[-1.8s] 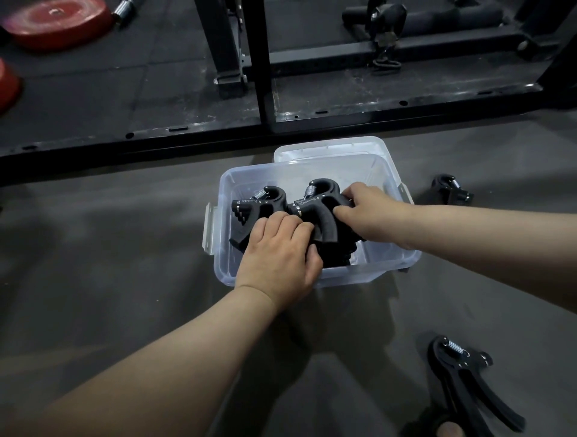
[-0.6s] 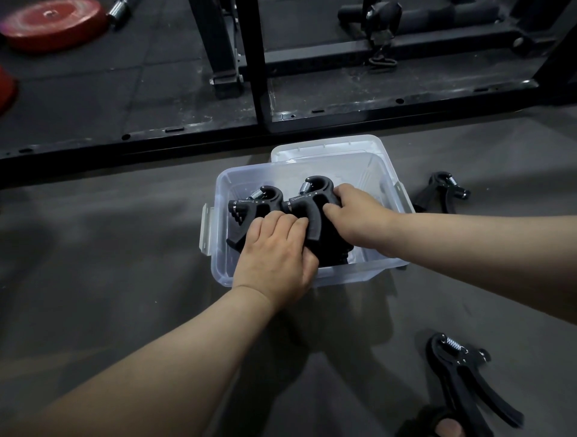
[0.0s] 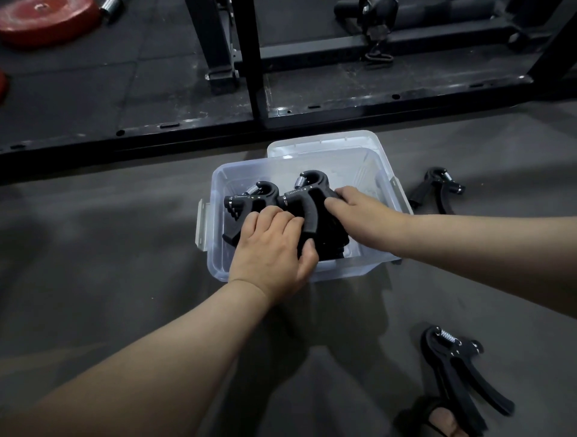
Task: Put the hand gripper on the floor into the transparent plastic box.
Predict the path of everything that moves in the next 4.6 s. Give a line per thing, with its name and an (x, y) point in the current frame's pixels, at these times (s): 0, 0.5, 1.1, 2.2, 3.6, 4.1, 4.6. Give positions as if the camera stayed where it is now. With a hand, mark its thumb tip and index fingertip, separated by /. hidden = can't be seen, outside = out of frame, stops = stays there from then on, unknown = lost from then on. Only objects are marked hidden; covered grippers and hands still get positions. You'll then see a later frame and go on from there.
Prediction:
black hand gripper: (457, 369) (457, 369) (442, 365) (367, 315) (331, 189) (316, 192) (286, 191)
left hand: (307, 241)/(292, 226) (307, 242)/(292, 213) (307, 243)/(292, 214) (307, 243)/(292, 218) (290, 243)/(300, 219) (288, 250)/(303, 208) (270, 225)/(280, 220)
right hand: (328, 198)/(329, 200) (443, 279)/(439, 269) (419, 349)/(419, 314) (377, 319)/(343, 317) (340, 194)/(338, 194) (344, 204)/(352, 209) (316, 188)/(318, 199)

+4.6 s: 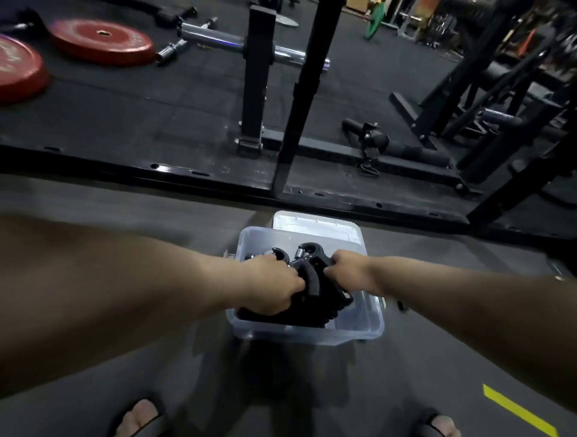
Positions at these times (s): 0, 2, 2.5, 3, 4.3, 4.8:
black hand gripper: hidden (328, 279) (329, 279) (329, 280) (322, 267) (322, 267)
black hand gripper: (316, 272) (341, 286) (336, 294) (332, 301) hidden hidden
black hand gripper: hidden hidden hidden hidden (258, 274) (277, 254)
left hand: (290, 291)/(294, 287) (330, 277)/(325, 261) (327, 275)/(327, 254) (326, 275)/(326, 253) (269, 250)/(275, 259) (296, 223)/(297, 223)
right hand: (329, 272)/(329, 280) (336, 288)/(325, 288) unknown

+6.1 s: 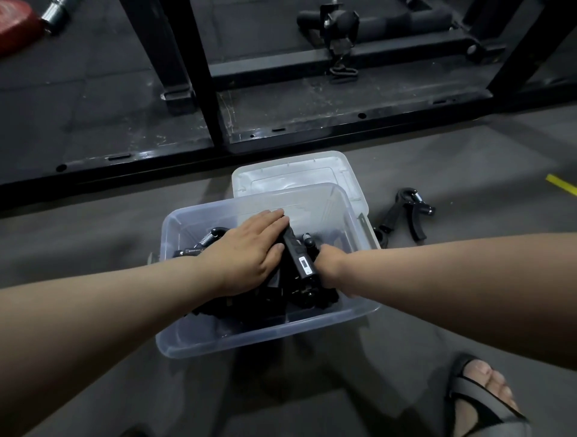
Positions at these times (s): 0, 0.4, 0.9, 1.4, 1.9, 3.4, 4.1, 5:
black hand gripper: (381, 238) (381, 238) (381, 238) (381, 238) (381, 238) (388, 263) (352, 221) (323, 269)
left hand: (282, 244)/(287, 214) (281, 244)/(286, 214) (283, 243)/(286, 213) (293, 253)/(293, 223) (306, 251)/(297, 230) (303, 248)/(291, 254) (304, 242)/(296, 228) (304, 243)/(297, 233)

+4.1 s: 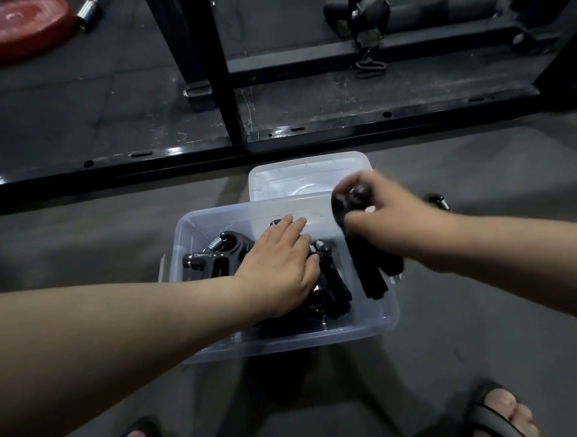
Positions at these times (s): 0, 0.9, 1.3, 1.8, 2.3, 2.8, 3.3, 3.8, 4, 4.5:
black hand gripper: (365, 241) (335, 280) (337, 279) (342, 280) (343, 279) (341, 278) (341, 276) (339, 276) (343, 280) (340, 282)
right hand: (347, 217)/(333, 190) (331, 291)/(332, 244) (343, 292)/(340, 289) (328, 252)/(323, 240) (329, 251)/(324, 242) (351, 307)/(342, 283) (326, 281)/(323, 268) (341, 304)/(333, 283) (354, 297)/(342, 247) (360, 313)/(334, 259)

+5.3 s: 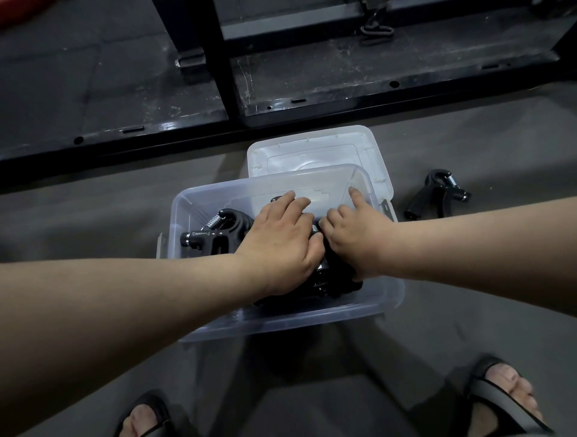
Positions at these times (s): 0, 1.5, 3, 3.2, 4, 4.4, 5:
right hand: (348, 273)/(328, 220) (326, 265)/(324, 253) (348, 253)/(341, 249) (348, 261)/(336, 258) (343, 246)/(335, 239) (339, 259)/(330, 251) (329, 269)/(329, 263)

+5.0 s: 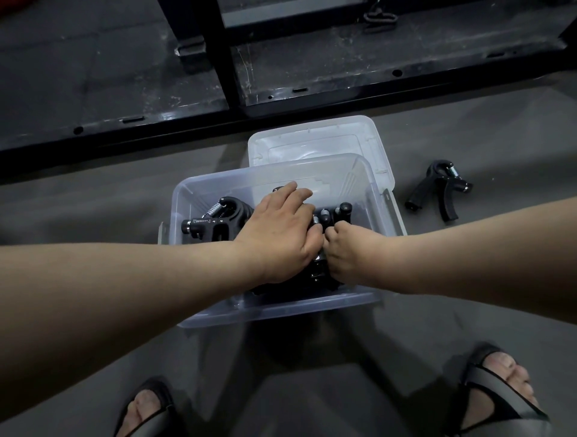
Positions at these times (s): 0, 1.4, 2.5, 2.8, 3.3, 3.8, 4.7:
right hand: (330, 259)/(330, 253) (349, 274)/(331, 241) (335, 276)/(324, 218) (326, 288)/(319, 222) (323, 285)/(323, 223) (341, 197)/(340, 193) (319, 231)/(316, 225)

